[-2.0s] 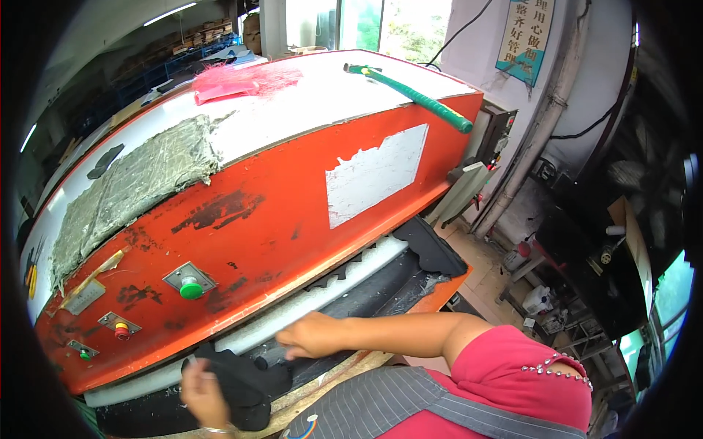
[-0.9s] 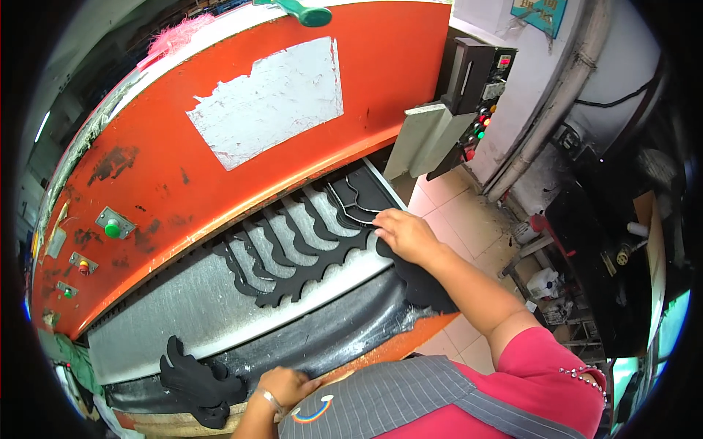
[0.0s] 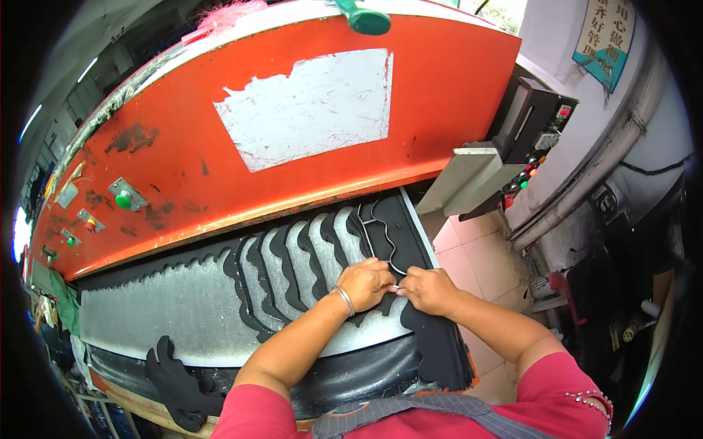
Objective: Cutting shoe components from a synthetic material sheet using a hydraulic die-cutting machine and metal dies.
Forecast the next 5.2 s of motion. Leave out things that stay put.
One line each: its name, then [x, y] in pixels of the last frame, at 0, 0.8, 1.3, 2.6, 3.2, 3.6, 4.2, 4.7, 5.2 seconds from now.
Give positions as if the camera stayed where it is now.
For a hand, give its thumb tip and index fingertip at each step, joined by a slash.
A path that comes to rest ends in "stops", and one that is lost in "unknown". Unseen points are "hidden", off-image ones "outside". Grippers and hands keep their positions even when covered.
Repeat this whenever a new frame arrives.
green and yellow hammer: [357, 13] [396, 36] [443, 325] [621, 258] [585, 276] [632, 219] [584, 195] [533, 187] [541, 245]
left hand: [391, 290]/[392, 285] [356, 320]/[352, 295] [336, 325]/[327, 307] [334, 328]/[324, 310] [336, 327]/[327, 309] [334, 328]/[324, 309] stops
right hand: [399, 292]/[410, 292] [398, 35]/[363, 32] [480, 357]/[482, 350] [565, 312]/[532, 301] [518, 323]/[508, 311] [575, 316]/[533, 302] [524, 265]/[493, 260] [540, 285]/[498, 289] [547, 304]/[521, 319]

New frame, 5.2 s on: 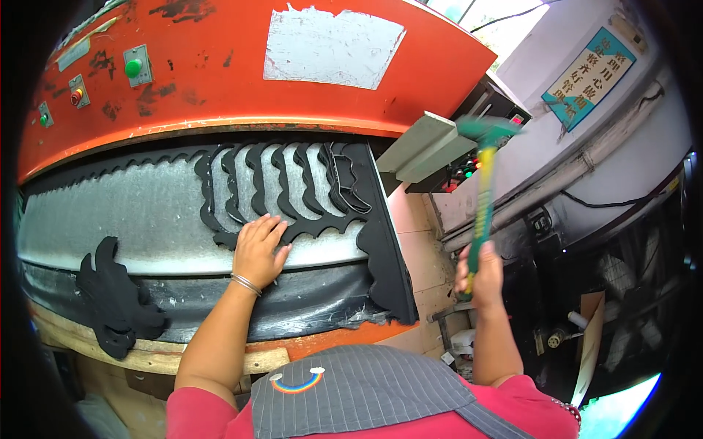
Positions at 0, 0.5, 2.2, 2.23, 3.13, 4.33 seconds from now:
green and yellow hammer: [484, 195] [402, 243] [450, 185] [491, 175] [423, 17] [418, 0]
right hand: [489, 241]/[465, 257] [434, 269]/[434, 273] [462, 244]/[446, 257] [486, 235]/[461, 246] [438, 20]/[418, 25] [486, 145]/[494, 141]

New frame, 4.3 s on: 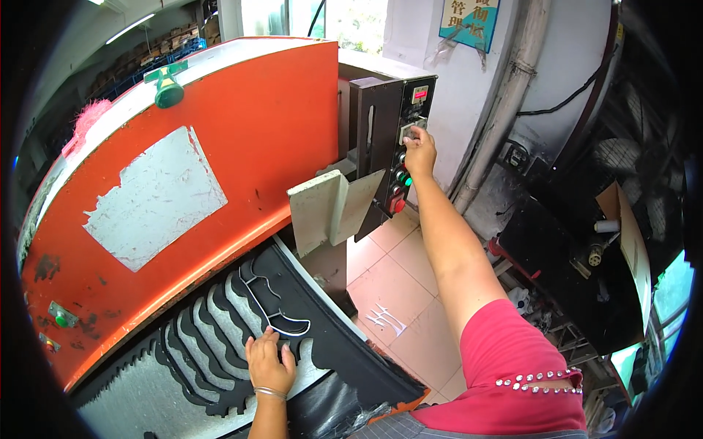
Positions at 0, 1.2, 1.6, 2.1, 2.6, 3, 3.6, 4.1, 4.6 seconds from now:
curved metal cutting die: [270, 302] [268, 286] [272, 286] [274, 290] [273, 293] [274, 295] [267, 287] [308, 329] [266, 433]
small stack of black cut shoe pieces: hidden hidden hidden hidden hidden hidden [272, 277] [308, 336] [285, 426]
left hand: [283, 350]/[276, 338] [297, 344]/[283, 329] [302, 344]/[287, 324] [283, 317]/[285, 309] [289, 320]/[289, 315] [292, 323]/[290, 318] [294, 330]/[285, 313] [275, 321]/[302, 309] outside/[258, 418]
right hand: [405, 139]/[411, 128] [286, 318]/[288, 311] [291, 313]/[296, 308] [294, 314]/[298, 309] [295, 325]/[303, 318] [300, 328]/[307, 321] [297, 310]/[302, 302] [368, 379]/[367, 368] outside/[295, 437]

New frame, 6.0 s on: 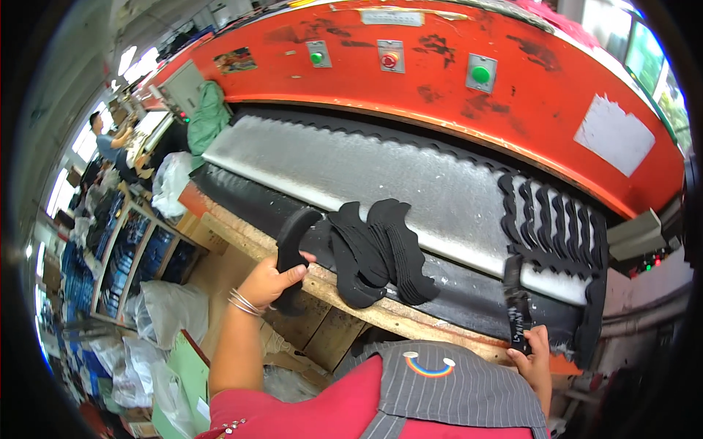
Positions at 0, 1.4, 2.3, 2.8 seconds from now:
curved metal cutting die: [516, 304] [498, 307] [498, 307] hidden
pile of black cut shoe pieces: [373, 255] [384, 254] [382, 266] [456, 251]
small stack of black cut shoe pieces: [292, 252] [338, 232] [352, 242] [358, 275]
left hand: [306, 269]/[309, 261] [349, 241]/[347, 238] [366, 249]/[342, 222] [351, 248]/[329, 252]
right hand: [508, 355]/[522, 337] [386, 244]/[391, 240] [377, 260]/[389, 234] [461, 251]/[463, 220]

